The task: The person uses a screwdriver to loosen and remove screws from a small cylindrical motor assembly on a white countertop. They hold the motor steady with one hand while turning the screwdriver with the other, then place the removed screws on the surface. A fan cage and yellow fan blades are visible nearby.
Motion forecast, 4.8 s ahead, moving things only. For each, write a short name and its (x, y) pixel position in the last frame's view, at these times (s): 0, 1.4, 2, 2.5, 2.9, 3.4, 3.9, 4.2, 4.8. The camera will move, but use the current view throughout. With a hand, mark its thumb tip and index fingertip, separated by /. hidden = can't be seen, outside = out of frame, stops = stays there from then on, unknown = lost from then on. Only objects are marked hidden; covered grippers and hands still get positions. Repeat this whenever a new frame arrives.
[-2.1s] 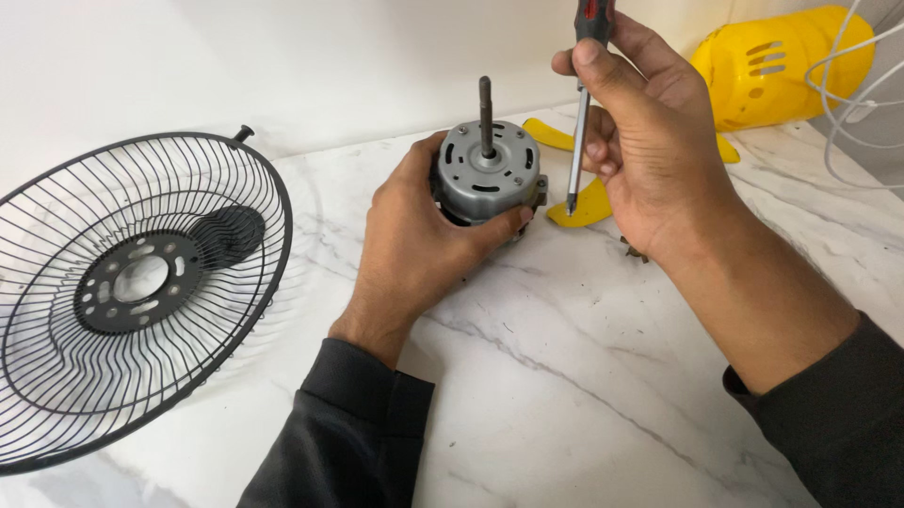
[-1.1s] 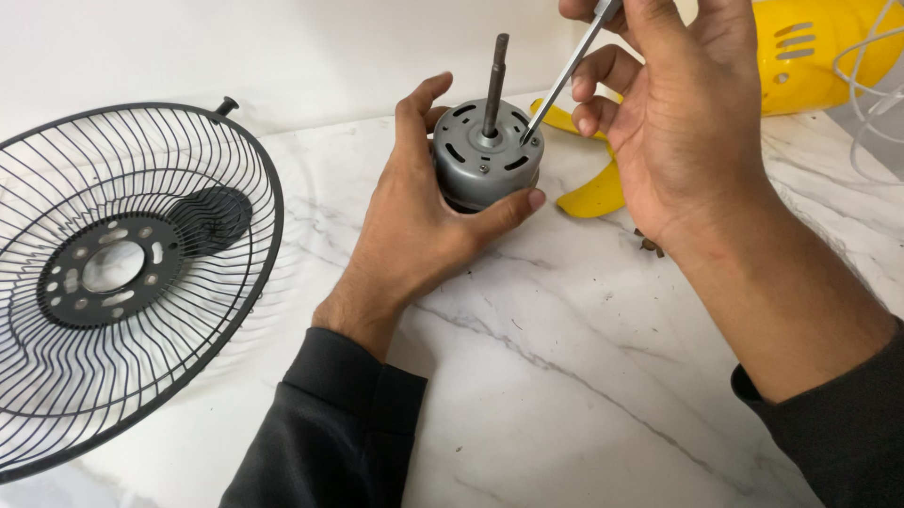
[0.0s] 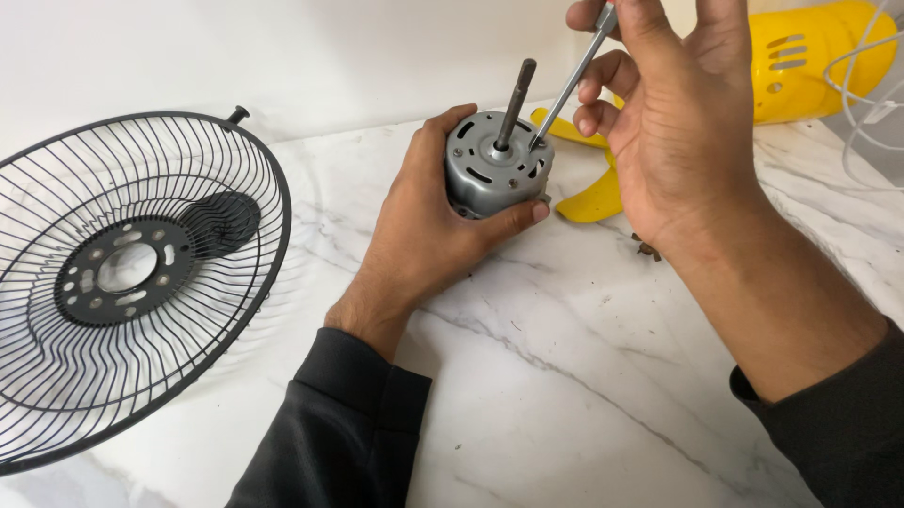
red and black screwdriver: (607, 17) (605, 56) (597, 45) (619, 21) (621, 31) (632, 39) (638, 45) (638, 39) (624, 49)
gray cylindrical fan motor: (496, 168) (497, 170) (491, 169) (492, 170) (493, 168) (498, 161) (489, 176) (483, 179) (484, 185)
left hand: (542, 216)/(470, 116) (501, 195)/(489, 98) (502, 184)/(495, 148) (523, 180)/(521, 154) (519, 151)/(510, 134) (535, 155)/(509, 115) (490, 157)/(507, 149) (447, 161)/(450, 133) (447, 162)/(462, 110)
right hand: outside (609, 24)/(613, 19) (567, 54)/(591, 32) outside/(631, 14) (641, 8)/(632, 40) (646, 15)/(633, 40) (650, 2)/(640, 39) outside/(645, 39) outside/(625, 7)

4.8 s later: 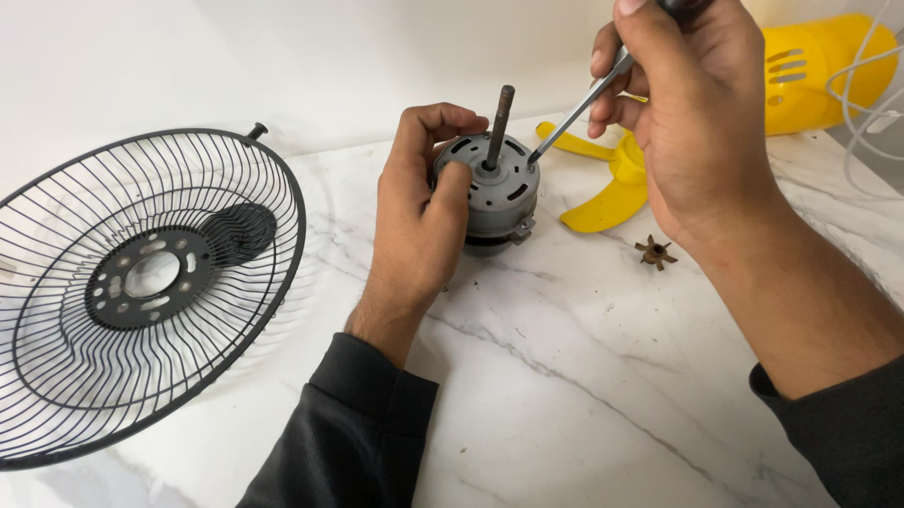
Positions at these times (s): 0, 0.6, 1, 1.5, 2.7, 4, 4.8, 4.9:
red and black screwdriver: (624, 59) (612, 64) (633, 19) (624, 11) (608, 18) (604, 14) (584, 19) (573, 17)
left hand: (453, 172)/(468, 121) (454, 171)/(484, 140) (459, 174)/(479, 147) (464, 172)/(470, 156) (524, 197)/(503, 154) (526, 194)/(514, 166) stops
right hand: outside/(625, 19) (612, 2)/(619, 13) (596, 6)/outside (588, 2)/outside outside outside (540, 6)/outside (533, 16)/outside

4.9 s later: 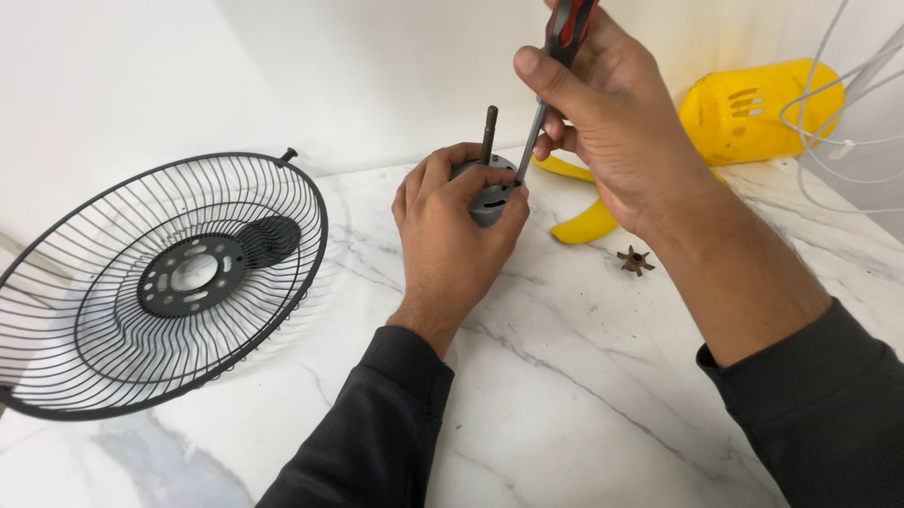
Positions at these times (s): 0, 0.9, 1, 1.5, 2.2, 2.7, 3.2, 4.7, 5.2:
red and black screwdriver: (554, 62) (538, 68) (538, 65) (529, 55) (527, 48) (503, 46) (534, 37) (536, 57) (550, 47)
right hand: (521, 62)/(529, 25) (540, 54)/(532, 55) (539, 52)/(527, 48) (525, 60)/(525, 43) (512, 63)/(518, 45) (500, 66)/(500, 38) (525, 49)/(528, 35) (543, 57)/(537, 52) (561, 38)/(551, 43)

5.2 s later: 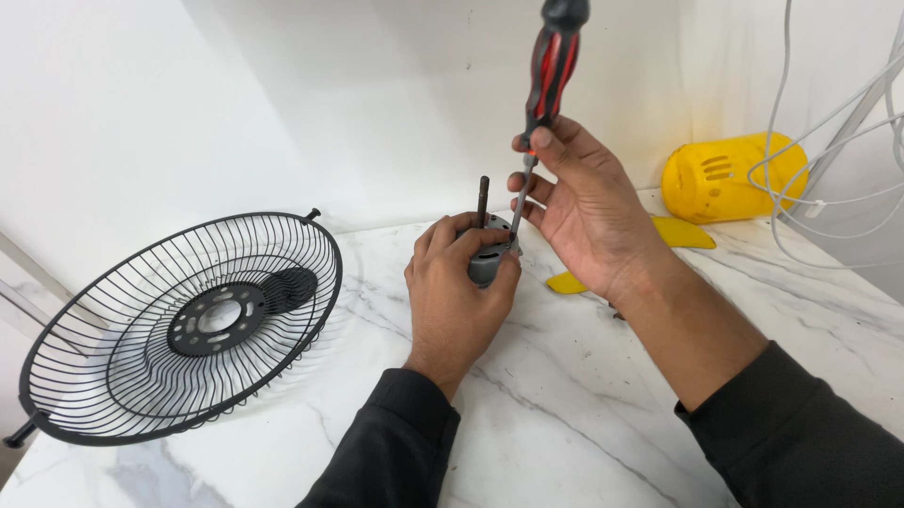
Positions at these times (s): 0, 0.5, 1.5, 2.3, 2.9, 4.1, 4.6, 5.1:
red and black screwdriver: (534, 138) (555, 205) (535, 238) stops
right hand: (542, 133)/(535, 133) (565, 195)/(556, 207) (528, 232)/(529, 232) stops

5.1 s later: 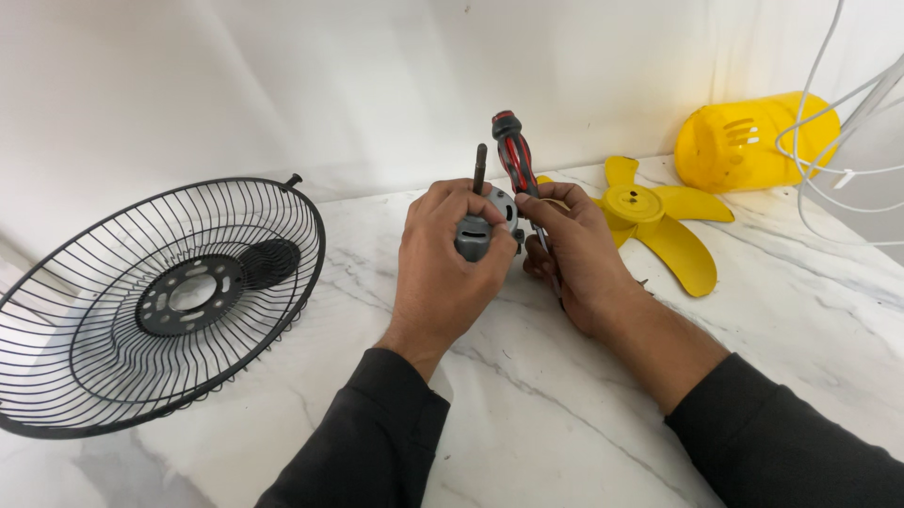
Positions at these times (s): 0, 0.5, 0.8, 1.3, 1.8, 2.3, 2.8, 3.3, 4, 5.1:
red and black screwdriver: (531, 202) (527, 193) (529, 203) (533, 201) (539, 190) (538, 183) (544, 184) (545, 182) (546, 176) (539, 184)
right hand: (523, 201)/(533, 197) (520, 189)/(528, 186) (521, 199)/(532, 195) (525, 199)/(535, 197) (539, 185)/(538, 185) (541, 177)/(536, 183) (535, 188)/(542, 179) (542, 182)/(539, 178) (543, 180)/(540, 177) (540, 190)/(540, 183)

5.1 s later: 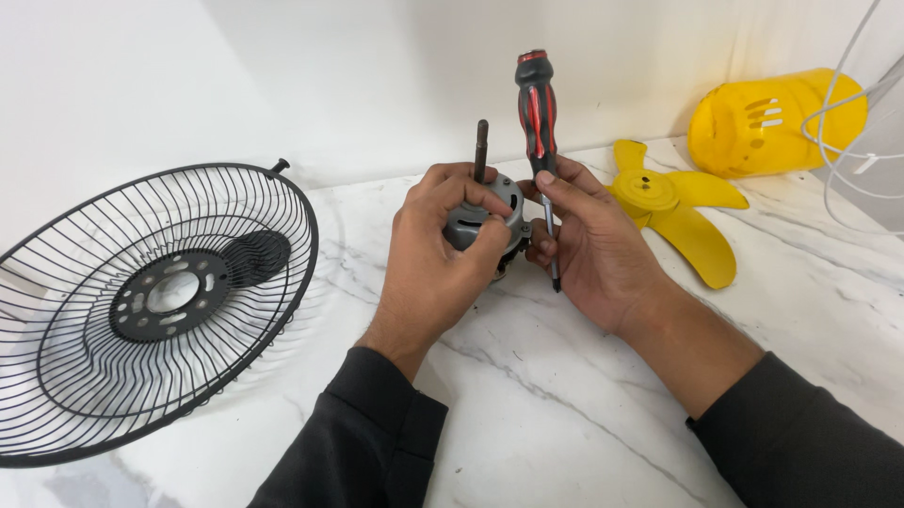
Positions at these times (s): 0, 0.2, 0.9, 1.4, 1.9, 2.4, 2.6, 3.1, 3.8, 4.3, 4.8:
red and black screwdriver: (544, 172) (544, 173) (544, 170) (544, 172) (556, 132) (558, 78) (562, 67) (530, 76) (529, 81) (518, 75) (518, 82)
gray cylindrical fan motor: (480, 216) (479, 218) (479, 216) (478, 219) (478, 220) (467, 217) (466, 219) (464, 222) stops
left hand: (496, 225)/(501, 219) (500, 220)/(497, 215) (508, 225)/(498, 212) (512, 219)/(491, 216) (517, 232)/(471, 202) (509, 233)/(481, 203) (510, 232)/(485, 206) (500, 222)/(486, 209) (495, 219)/(479, 216) (499, 217)/(488, 205) (498, 215)/(481, 224)
right hand: (545, 178)/(544, 171) (545, 180)/(543, 171) (547, 175)/(544, 167) (546, 177)/(539, 166) (557, 136)/(548, 124) (565, 71)/(556, 74) (576, 68)/(560, 60) (540, 81)/(523, 60) (527, 79)/(522, 67) (531, 64)/(526, 68) (533, 68)/(512, 67)

